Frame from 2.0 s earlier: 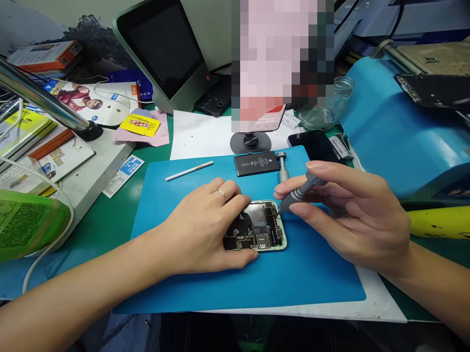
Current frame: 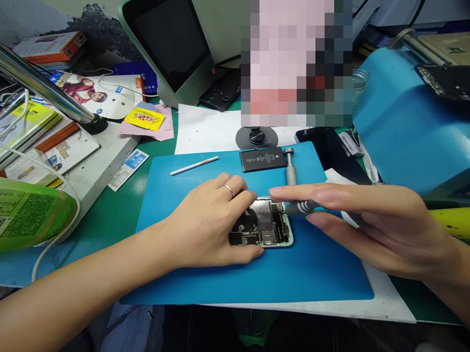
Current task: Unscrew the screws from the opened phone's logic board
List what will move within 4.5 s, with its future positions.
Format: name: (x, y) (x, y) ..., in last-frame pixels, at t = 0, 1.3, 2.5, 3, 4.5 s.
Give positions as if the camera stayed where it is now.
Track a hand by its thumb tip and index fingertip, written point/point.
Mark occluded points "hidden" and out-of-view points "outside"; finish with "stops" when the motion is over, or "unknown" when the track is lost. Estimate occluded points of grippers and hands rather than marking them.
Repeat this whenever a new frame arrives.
gray precision screwdriver with ringed grip: (307, 206) (308, 203) (303, 178) (301, 178) (294, 181)
right hand: (312, 220)/(312, 198) (306, 215)/(317, 183) (295, 197)/(312, 151) (295, 193)/(307, 147) (289, 194)/(292, 152)

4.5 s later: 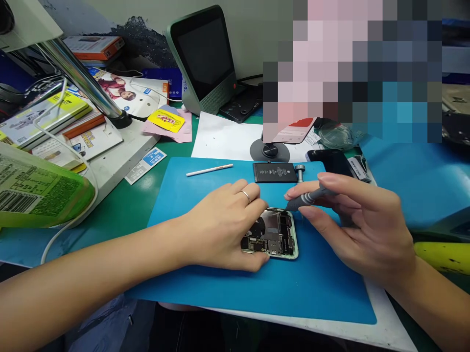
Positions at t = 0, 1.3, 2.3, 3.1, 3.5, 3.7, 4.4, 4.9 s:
gray precision screwdriver with ringed grip: (310, 198) (323, 196) (324, 202) (321, 202) (323, 199) (327, 198) (329, 199) (324, 200)
right hand: (301, 210)/(316, 171) (312, 208)/(334, 169) (316, 213)/(340, 184) (313, 214)/(338, 185) (311, 210)/(329, 174) (307, 210)/(328, 171) (305, 209)/(323, 174) (316, 209)/(343, 178)

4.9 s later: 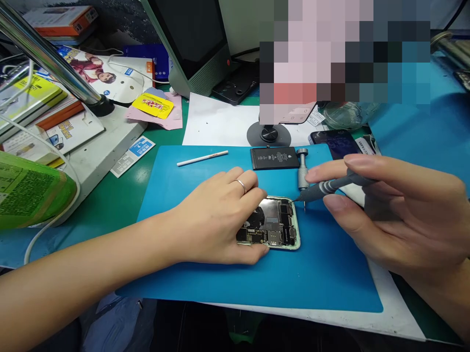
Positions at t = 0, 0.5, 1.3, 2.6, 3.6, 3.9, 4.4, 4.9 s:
gray precision screwdriver with ringed grip: (333, 185) (331, 183) (332, 182) (332, 180) (330, 186) (329, 187) (331, 188) (372, 171)
right hand: (321, 196)/(362, 155) (322, 196)/(365, 156) (322, 192)/(367, 152) (313, 189)/(349, 137) (313, 196)/(343, 155) (308, 198)/(338, 156) (310, 197)/(350, 154) (344, 165)/(360, 117)

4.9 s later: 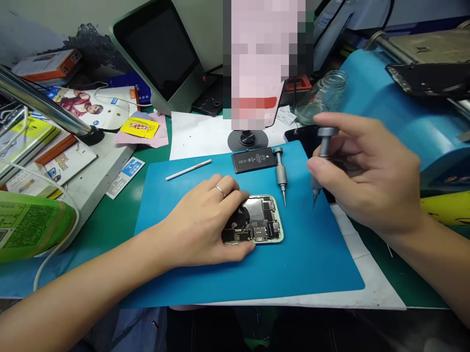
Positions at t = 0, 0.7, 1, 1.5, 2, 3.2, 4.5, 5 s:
gray precision screwdriver with ringed grip: (322, 161) (289, 190) (292, 193) (299, 192) (302, 195) (346, 180) (357, 187) (339, 196)
left hand: (251, 240)/(246, 200) (252, 242)/(245, 203) (254, 243)/(247, 202) (254, 245)/(247, 204) (253, 242)/(248, 203) (210, 234)/(207, 199) unknown
right hand: (305, 158)/(307, 116) (331, 141)/(312, 129) (296, 173)/(285, 177) (289, 186)/(288, 190) (287, 188)/(292, 194) (315, 183)/(321, 160) (336, 198)/(340, 181) (326, 196)/(321, 184)

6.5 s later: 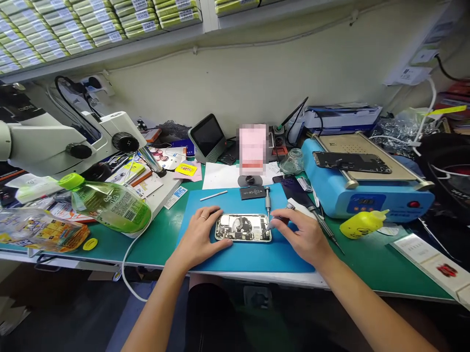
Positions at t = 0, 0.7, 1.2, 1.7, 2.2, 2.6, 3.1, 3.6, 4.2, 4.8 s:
gray precision screwdriver with ringed grip: (283, 220) (287, 216) (286, 217) (291, 212) (292, 214) (294, 224) (299, 213) (303, 212) (307, 212) (281, 192)
right hand: (272, 218)/(269, 216) (281, 212)/(278, 217) (279, 212)/(276, 215) (284, 213)/(278, 213) (286, 213)/(280, 214) (289, 210)/(283, 206) (292, 206)/(297, 193) (293, 207)/(302, 197) (299, 205)/(309, 199) (275, 192)/(276, 185)

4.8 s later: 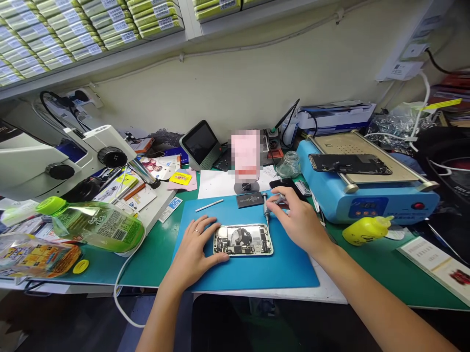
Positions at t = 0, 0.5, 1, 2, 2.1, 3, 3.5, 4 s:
gray precision screwdriver with ringed grip: (278, 200) (294, 200) (295, 201) (294, 201) (293, 201) stops
gray precision screwdriver with wide cap: (266, 209) (266, 209) (276, 211) (237, 194) (236, 193) (234, 191) stops
left hand: (226, 251)/(222, 227) (242, 225)/(244, 210) (260, 208)/(264, 203) (233, 201)/(231, 192) (233, 201)/(232, 191) (227, 195)/(233, 192) (227, 195)/(230, 193) (240, 246)/(238, 220)
right hand: (271, 201)/(273, 193) (285, 197)/(289, 183) (289, 198)/(292, 182) (286, 196)/(295, 184) (285, 197)/(294, 184) (278, 198)/(290, 182) stops

